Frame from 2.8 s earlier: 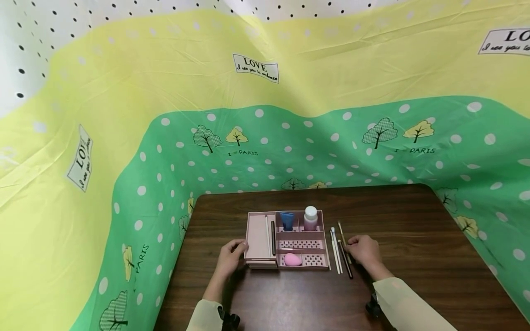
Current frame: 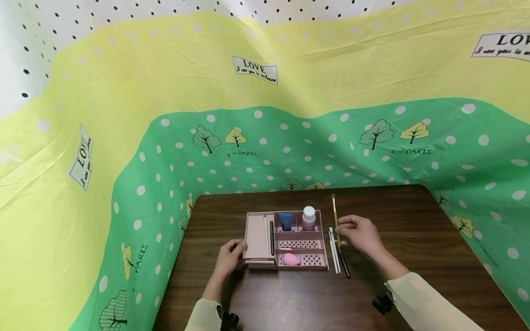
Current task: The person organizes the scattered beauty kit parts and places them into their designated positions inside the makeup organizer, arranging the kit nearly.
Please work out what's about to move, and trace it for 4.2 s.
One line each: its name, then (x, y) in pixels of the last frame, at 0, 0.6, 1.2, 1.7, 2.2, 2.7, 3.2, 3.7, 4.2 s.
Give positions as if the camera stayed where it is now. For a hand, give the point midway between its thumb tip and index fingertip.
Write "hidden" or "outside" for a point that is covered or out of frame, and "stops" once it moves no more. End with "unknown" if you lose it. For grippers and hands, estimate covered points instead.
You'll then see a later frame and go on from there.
gold makeup brush: (336, 222) (323, 220) (309, 220) (298, 222) (284, 225) (274, 226) (266, 227) (264, 231) (263, 236)
right hand: (347, 226) (334, 225) (318, 228) (306, 228) (292, 231) (281, 231) (274, 233) (271, 237) (273, 238)

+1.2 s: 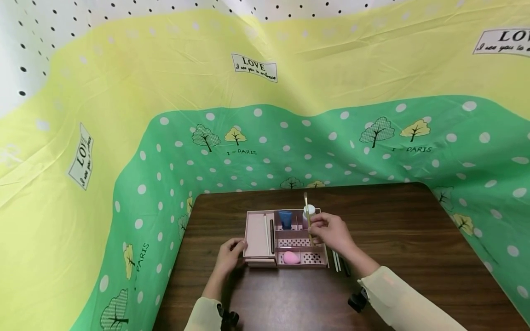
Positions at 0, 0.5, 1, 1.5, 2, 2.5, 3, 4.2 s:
gold makeup brush: (309, 219) (298, 220) (284, 223) (274, 224) (266, 226) (264, 230) (263, 235) (262, 235)
right hand: (318, 226) (306, 227) (293, 230) (281, 230) (274, 231) (271, 236) (273, 237) (283, 231)

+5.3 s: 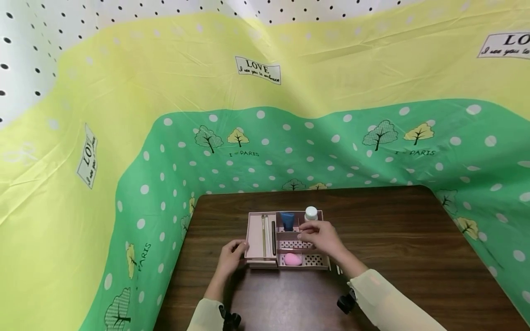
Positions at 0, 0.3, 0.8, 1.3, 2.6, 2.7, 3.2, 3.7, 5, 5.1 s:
black makeup pencil: (344, 260) (344, 260) (344, 260) (344, 260) (344, 258) (344, 258) (345, 257) (343, 255) (317, 248) (313, 247)
right hand: (307, 234) (316, 236) (327, 240) (339, 246) (352, 256) (352, 256) (353, 255) (353, 253) (326, 244) (323, 242)

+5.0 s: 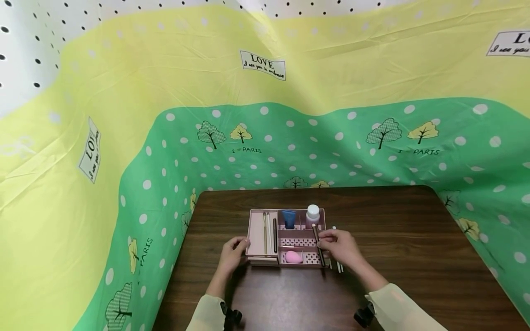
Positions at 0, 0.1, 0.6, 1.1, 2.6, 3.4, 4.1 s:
black makeup pencil: (319, 246) (316, 245) (303, 239) (289, 233) (265, 232) (252, 235) (252, 235)
right hand: (327, 242) (325, 240) (311, 234) (298, 229) (273, 228) stops

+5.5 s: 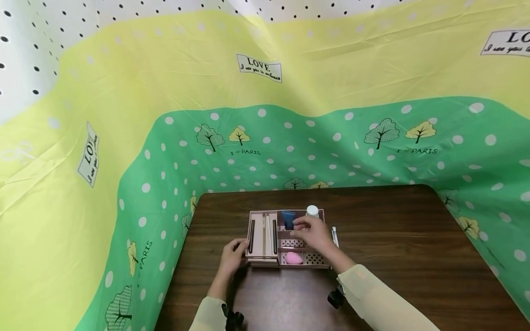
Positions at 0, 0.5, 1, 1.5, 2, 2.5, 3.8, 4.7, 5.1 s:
right hand: (301, 230) (313, 235) (327, 239) (337, 241) (345, 248) (350, 251) (351, 251) (352, 248) (353, 247)

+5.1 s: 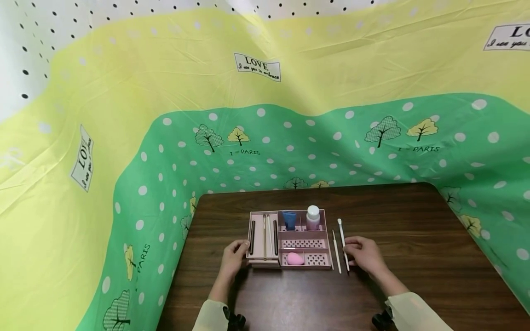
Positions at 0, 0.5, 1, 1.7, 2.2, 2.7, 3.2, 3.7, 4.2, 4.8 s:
white makeup brush: (344, 245) (342, 239) (336, 229) (320, 225) (305, 227) (290, 231) (277, 233) (268, 231) (265, 230) (261, 234)
right hand: (354, 247) (351, 241) (345, 230) (330, 225) (314, 228) (298, 233) (285, 235) (277, 232) (272, 232) (269, 237)

